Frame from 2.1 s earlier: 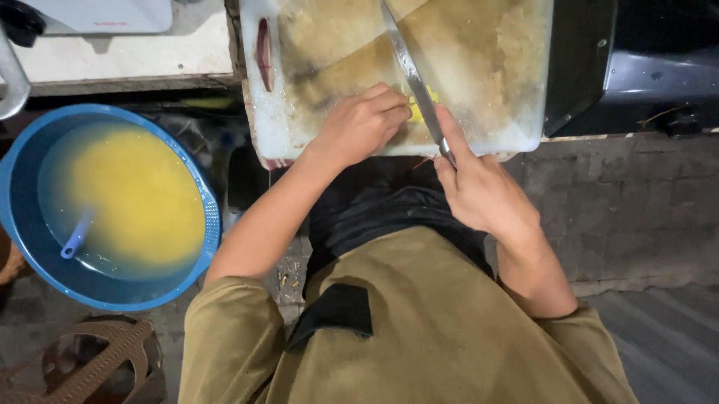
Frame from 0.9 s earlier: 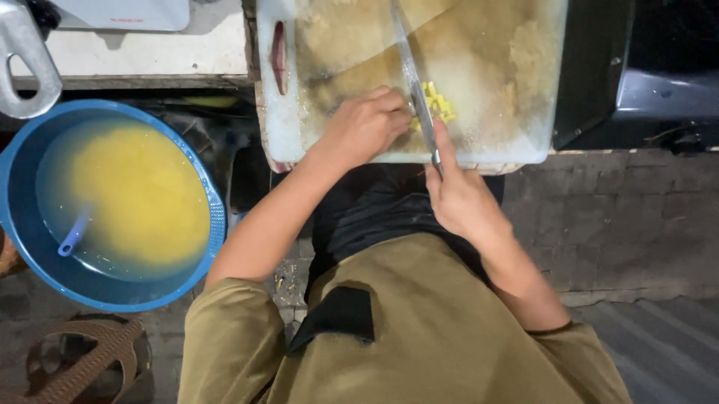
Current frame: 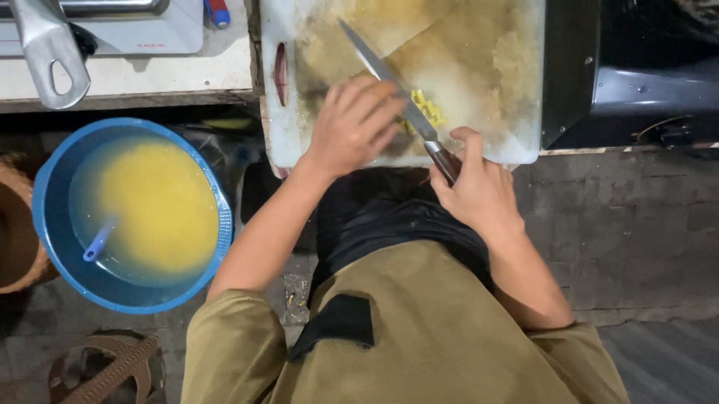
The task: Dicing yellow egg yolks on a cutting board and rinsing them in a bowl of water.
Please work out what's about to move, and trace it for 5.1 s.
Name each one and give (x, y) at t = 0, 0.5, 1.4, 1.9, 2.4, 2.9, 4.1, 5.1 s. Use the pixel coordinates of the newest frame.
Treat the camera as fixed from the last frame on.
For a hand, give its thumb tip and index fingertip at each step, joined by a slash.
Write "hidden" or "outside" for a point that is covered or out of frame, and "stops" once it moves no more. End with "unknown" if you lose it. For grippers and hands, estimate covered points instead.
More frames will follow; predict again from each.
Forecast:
large kitchen knife: (407, 108) (484, 174) (418, 160) (244, 236) (338, 166) (349, 161) (375, 146) (439, 114)
yellow food piece: (424, 110) (424, 110) (244, 165) (150, 193) hidden hidden hidden hidden
left hand: (400, 118)/(405, 104) (380, 66)/(408, 50) (419, 93)/(413, 57) (121, 203)/(120, 187) (149, 215)/(133, 222) (145, 191)/(162, 192) (186, 238)/(192, 239) (141, 212)/(120, 178)
right hand: (432, 172)/(456, 135) (507, 228)/(515, 191) (409, 186)/(427, 157) (304, 266)/(273, 240) (378, 218)/(366, 179) (390, 216)/(376, 176) (412, 201)/(405, 162) (456, 182)/(461, 148)

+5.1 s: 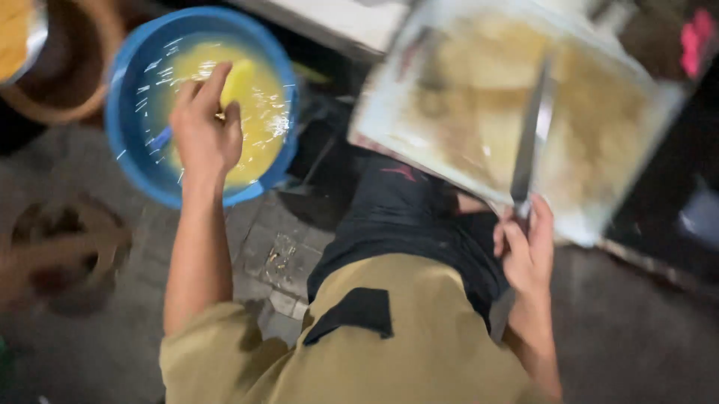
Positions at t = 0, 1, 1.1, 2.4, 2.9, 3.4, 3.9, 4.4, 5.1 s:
large kitchen knife: (528, 157) (561, 187) (560, 186) (552, 137) (553, 161) (545, 132) (547, 161) (540, 168) (595, 196)
yellow food piece: (236, 85) (546, 161) (546, 161) (540, 158) (537, 161) (548, 137) (550, 144) (553, 137) (538, 159)
left hand: (228, 105)/(230, 66) (540, 175)/(542, 165) (539, 175)/(541, 164) (531, 176)/(536, 161) (531, 174)/(528, 165) (536, 169)/(535, 161) (535, 167)/(533, 166) (537, 165)/(532, 164) (517, 183)/(578, 129)
right hand: (510, 224)/(530, 197) (552, 247)/(566, 215) (553, 247)/(566, 215) (539, 196)/(555, 158) (548, 220)/(561, 186) (536, 192)/(549, 155) (543, 221)/(556, 185) (531, 226)/(548, 191) (561, 250)/(597, 226)

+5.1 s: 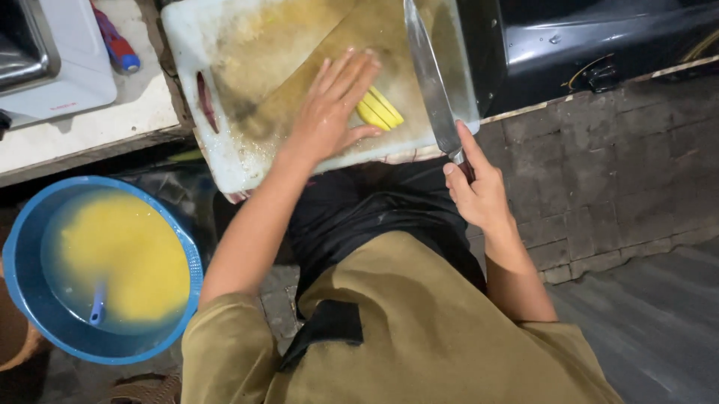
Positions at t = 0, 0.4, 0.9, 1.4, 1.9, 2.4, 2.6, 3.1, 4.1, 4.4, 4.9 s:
large kitchen knife: (438, 103) (416, 112) (395, 127) (405, 127) (398, 124) (378, 107) (364, 88) (350, 86) (343, 92) (351, 105) (346, 100)
yellow food piece: (376, 108) (372, 118) (368, 120) (367, 125) (370, 127) (364, 120) (367, 118) (368, 119) (359, 124) stops
left hand: (383, 137)/(380, 63) (389, 132)/(363, 114) (387, 127)/(365, 112) (388, 129)/(366, 108) (392, 132)/(367, 108) (371, 133)/(366, 124) (368, 132)/(366, 122) (366, 131)/(367, 119) (356, 133)/(354, 127) (357, 133)/(357, 122) (351, 136)/(346, 125)
right hand: (451, 166)/(460, 125) (433, 167)/(431, 130) (415, 176)/(407, 142) (428, 173)/(418, 133) (426, 170)/(416, 129) (411, 160)/(400, 120) (399, 139)/(382, 97) (380, 136)/(368, 97) (375, 152)/(368, 114) (387, 160)/(377, 114) (380, 157)/(366, 109)

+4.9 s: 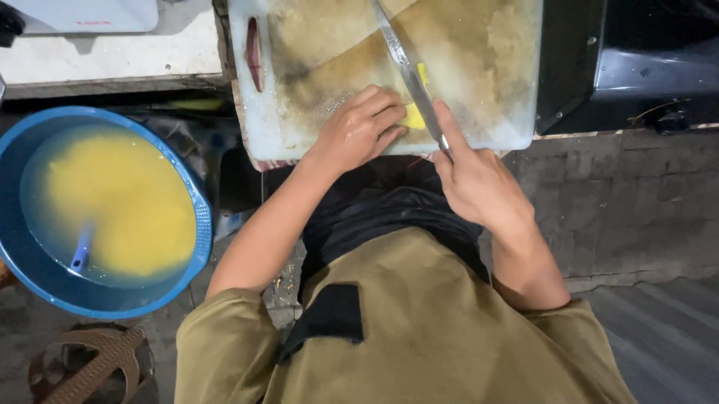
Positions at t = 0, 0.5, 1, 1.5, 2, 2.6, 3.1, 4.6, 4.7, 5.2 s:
large kitchen knife: (418, 92) (409, 94) (408, 97) (398, 98) (387, 97) (379, 94) (381, 97) (426, 158) (405, 161) (229, 251)
left hand: (404, 129)/(403, 116) (406, 127)/(405, 117) (394, 128)/(394, 118) (385, 129)/(386, 120) (381, 121)/(381, 121) (376, 118)/(383, 123) (379, 119)/(384, 121) (432, 74)/(423, 39) (405, 75)/(388, 41) (67, 219)/(102, 219)
right hand: (441, 160)/(435, 106) (431, 165)/(428, 115) (428, 165)/(425, 113) (417, 167)/(412, 113) (411, 168)/(407, 115) (395, 159)/(391, 104) (396, 156)/(400, 104) (419, 197)/(435, 153) (399, 203)/(411, 156) (301, 276)/(272, 248)

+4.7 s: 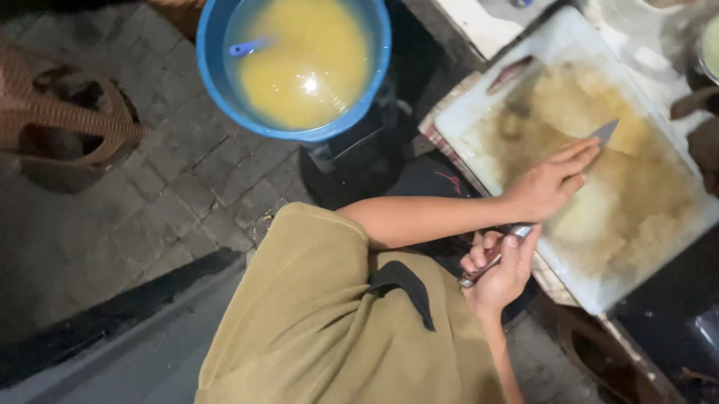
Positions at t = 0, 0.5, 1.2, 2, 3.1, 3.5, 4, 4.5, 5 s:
large kitchen knife: (539, 220) (368, 144) (548, 198) (541, 195) (579, 210) (586, 217) (603, 235) (609, 258) (606, 250)
yellow half-moon food slice: hidden hidden hidden hidden (312, 78) (305, 44) (561, 112) (615, 203) (596, 224)
left hand: (579, 179)/(597, 150) (283, 17)/(296, 42) (353, 70)/(350, 84) (326, 96)/(324, 53) (310, 62)/(309, 61) (301, 55)/(301, 45) (522, 113)/(534, 102) (576, 219)/(566, 215) (558, 229)/(579, 213)
right hand: (508, 239)/(539, 224) (389, 210)/(392, 174) (504, 251)/(543, 228) (507, 245)/(538, 222) (532, 255)/(568, 238) (538, 263)/(573, 246) (559, 280)/(596, 267) (563, 303)/(598, 291) (574, 295)/(600, 275)

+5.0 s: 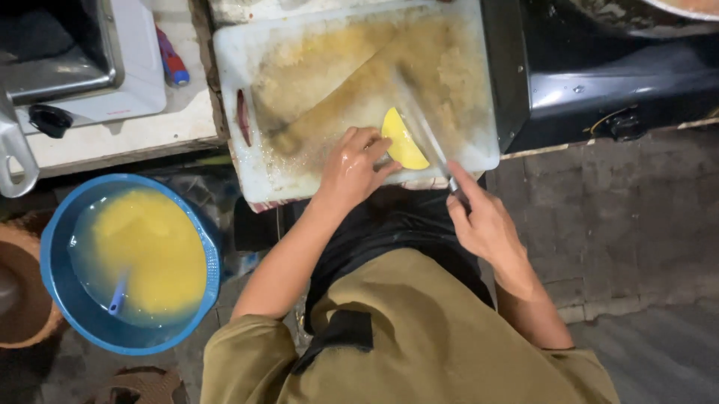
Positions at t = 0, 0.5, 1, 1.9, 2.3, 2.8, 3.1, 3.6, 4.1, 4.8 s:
large kitchen knife: (433, 146) (425, 157) (419, 149) (402, 132) (420, 160) (415, 149) (386, 110) (408, 152) (425, 172) (386, 123)
right hand: (452, 199)/(451, 163) (448, 207)/(440, 171) (444, 205)/(434, 169) (430, 189)/(420, 151) (449, 213)/(436, 175) (441, 203)/(431, 167) (416, 172)/(406, 135) (436, 200)/(426, 166) (455, 228)/(442, 192) (412, 177)/(401, 140)

